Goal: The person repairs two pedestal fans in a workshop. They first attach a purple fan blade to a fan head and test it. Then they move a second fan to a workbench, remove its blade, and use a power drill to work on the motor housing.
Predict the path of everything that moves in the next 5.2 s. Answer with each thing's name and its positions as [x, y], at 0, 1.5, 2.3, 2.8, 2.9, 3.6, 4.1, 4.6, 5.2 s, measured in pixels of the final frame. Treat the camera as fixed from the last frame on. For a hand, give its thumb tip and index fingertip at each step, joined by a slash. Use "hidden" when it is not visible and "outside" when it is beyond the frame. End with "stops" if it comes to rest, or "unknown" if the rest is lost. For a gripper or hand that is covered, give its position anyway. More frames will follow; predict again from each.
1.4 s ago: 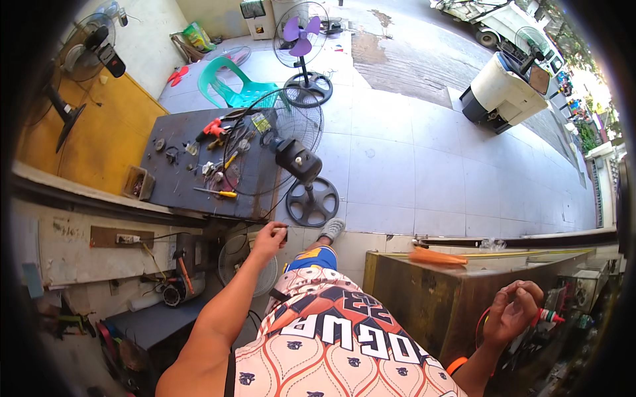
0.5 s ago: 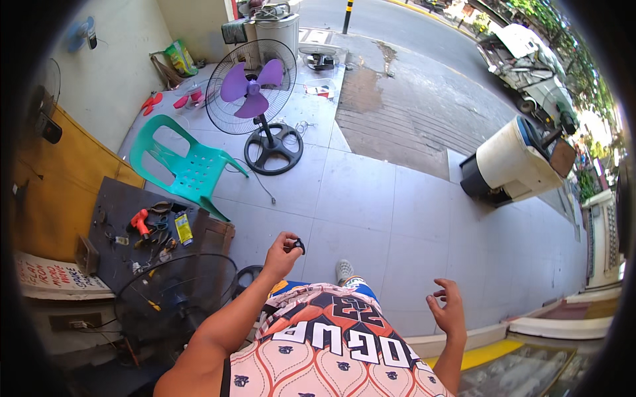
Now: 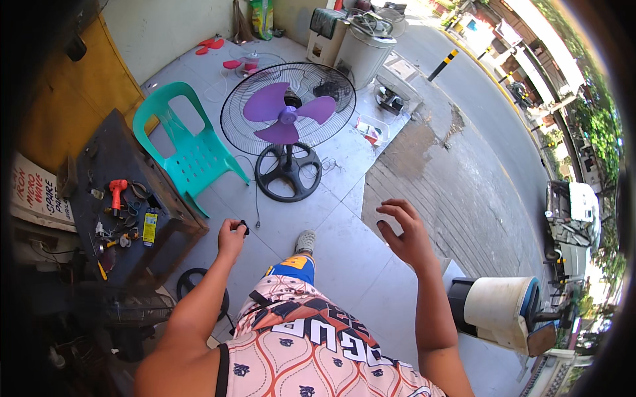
small black blade cap: [243, 227] [286, 119] [287, 119] hidden hidden hidden [287, 118] stops
black power cord with plug: [256, 206] [256, 206] [256, 206] [256, 206] [256, 206] [256, 206] [256, 206] [259, 210] [194, 209]
left hand: [242, 225]/[239, 221] [286, 127]/[285, 130] [293, 127]/[281, 130] [283, 137]/[295, 134] [279, 133]/[290, 133] [283, 132]/[291, 127] [289, 188]/[291, 196] [263, 226]/[260, 226] [214, 237]/[206, 236]
right hand: [380, 225]/[380, 210] [291, 119]/[285, 114] [292, 119]/[289, 116] [293, 117]/[289, 115] [291, 116]/[288, 115] [292, 119]/[286, 114] [327, 106]/[321, 97] [413, 226]/[414, 220] [300, 201]/[300, 197]

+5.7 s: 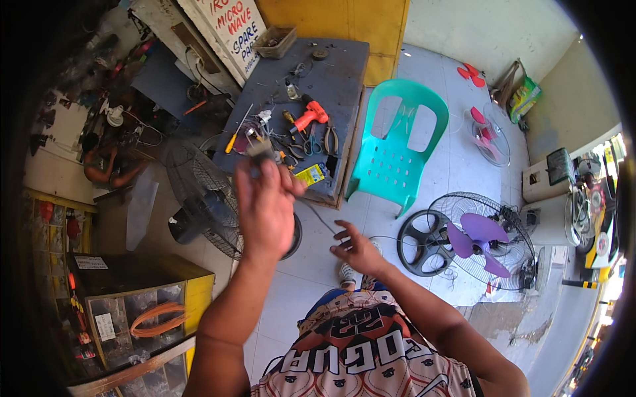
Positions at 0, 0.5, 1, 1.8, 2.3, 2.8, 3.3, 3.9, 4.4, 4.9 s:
black power cord with plug: [308, 206] [339, 156] [348, 141] [265, 97] [298, 117] [331, 139] [362, 162] stops
right hand: [332, 250]/[338, 221] [368, 192]/[367, 184] [394, 209]/[401, 206] [429, 185]/[431, 180] [419, 183]/[419, 184] [388, 193]/[396, 202] [400, 236]/[404, 247] [397, 276]/[398, 284] [426, 294]/[423, 298] [424, 319]/[420, 321]

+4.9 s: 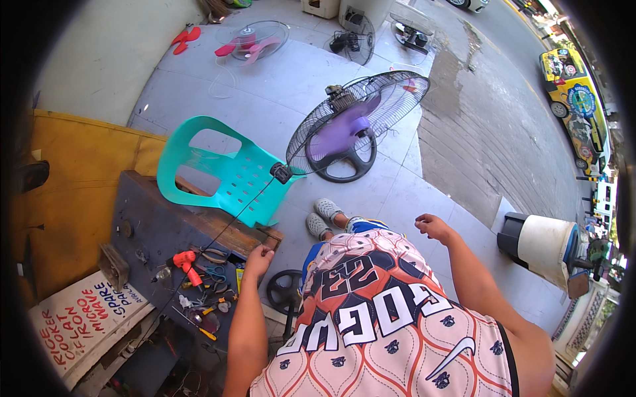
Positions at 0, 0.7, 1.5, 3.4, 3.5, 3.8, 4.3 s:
pedestal fan with purple blades: [350, 124] [350, 124] [350, 124] [360, 146] stops
black power cord with plug: [238, 216] [238, 216] [259, 199] [239, 200] [239, 200] [233, 194] [234, 193]
left hand: [272, 252]/[269, 250] [272, 232]/[271, 234] [274, 189]/[272, 189] [262, 154]/[261, 155] [262, 154]/[262, 156] [259, 147]/[257, 149] [260, 144]/[259, 146]
right hand: [416, 224]/[417, 222] [435, 209]/[436, 209] [431, 231]/[433, 232] [383, 109]/[384, 110] [383, 110]/[384, 110] [383, 107]/[384, 107] [382, 110]/[380, 112]

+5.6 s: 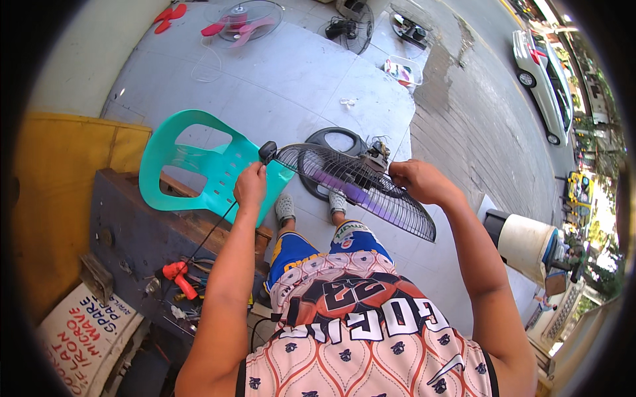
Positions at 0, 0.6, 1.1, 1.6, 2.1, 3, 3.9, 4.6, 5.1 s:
pedestal fan with purple blades: [360, 183] [358, 219] [356, 220] [353, 226] [351, 234] [353, 236] [359, 235] [363, 226] [362, 219]
black power cord with plug: [229, 211] [233, 216] [275, 169] [278, 169] [284, 173] [279, 174] [272, 180] [227, 246] [213, 247]
left hand: [263, 166]/[260, 167] [273, 178]/[271, 177] [274, 173]/[271, 173] [277, 175]/[274, 172] [279, 181]/[281, 174] [275, 181]/[276, 176] [269, 186]/[269, 180] [262, 203]/[260, 199] [244, 234]/[248, 225]
right hand: [400, 180]/[396, 177] [397, 230]/[396, 226] [397, 236]/[395, 232] [392, 249]/[392, 246] [390, 263]/[390, 261] [390, 260]/[392, 259] [392, 253]/[394, 250] [396, 234]/[394, 230] [395, 217]/[393, 214]

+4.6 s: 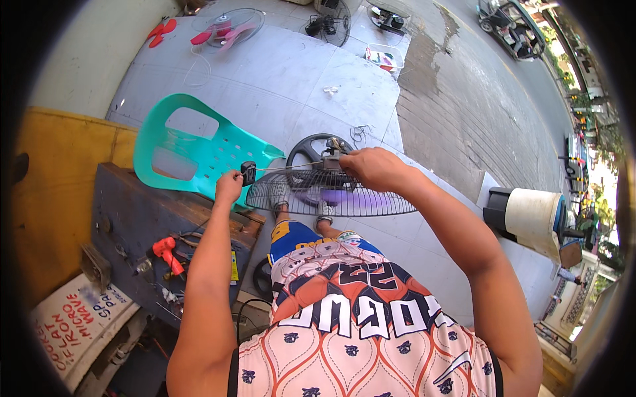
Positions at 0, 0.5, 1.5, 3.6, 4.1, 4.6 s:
black power cord with plug: [209, 218] [198, 224] [152, 314] [241, 268] hidden [296, 236]
left hand: [240, 176]/[239, 174] [226, 210]/[230, 203] [144, 325]/[150, 324] unknown
right hand: [352, 171]/[351, 170] [348, 155]/[347, 154] [364, 133]/[366, 129] unknown

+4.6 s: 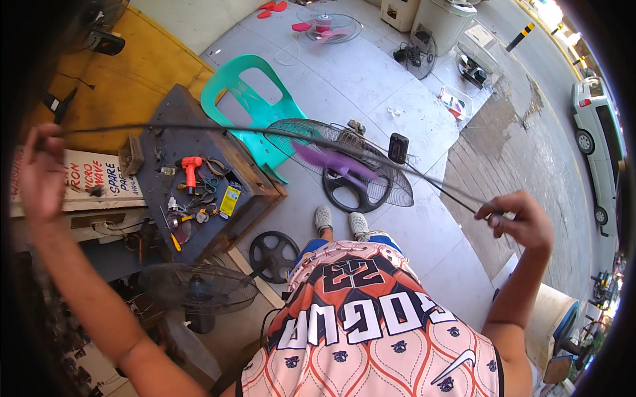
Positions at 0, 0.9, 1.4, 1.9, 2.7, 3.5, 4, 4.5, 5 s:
pedestal fan with purple blades: [345, 159] [345, 159] [345, 159] [345, 159] [345, 159] [345, 159] [333, 163] [338, 174] [365, 203]
black power cord with plug: [268, 131] [243, 111] [267, 110] [378, 116] [257, 181] [445, 139] hidden hidden hidden
right hand: [487, 224]/[481, 218] [436, 268]/[440, 264] [438, 162]/[441, 142] [458, 148]/[433, 176] [405, 246]/[405, 244] [415, 266]/[417, 264] [434, 304]/[432, 305] [423, 310]/[421, 309] [372, 343]/[372, 342]

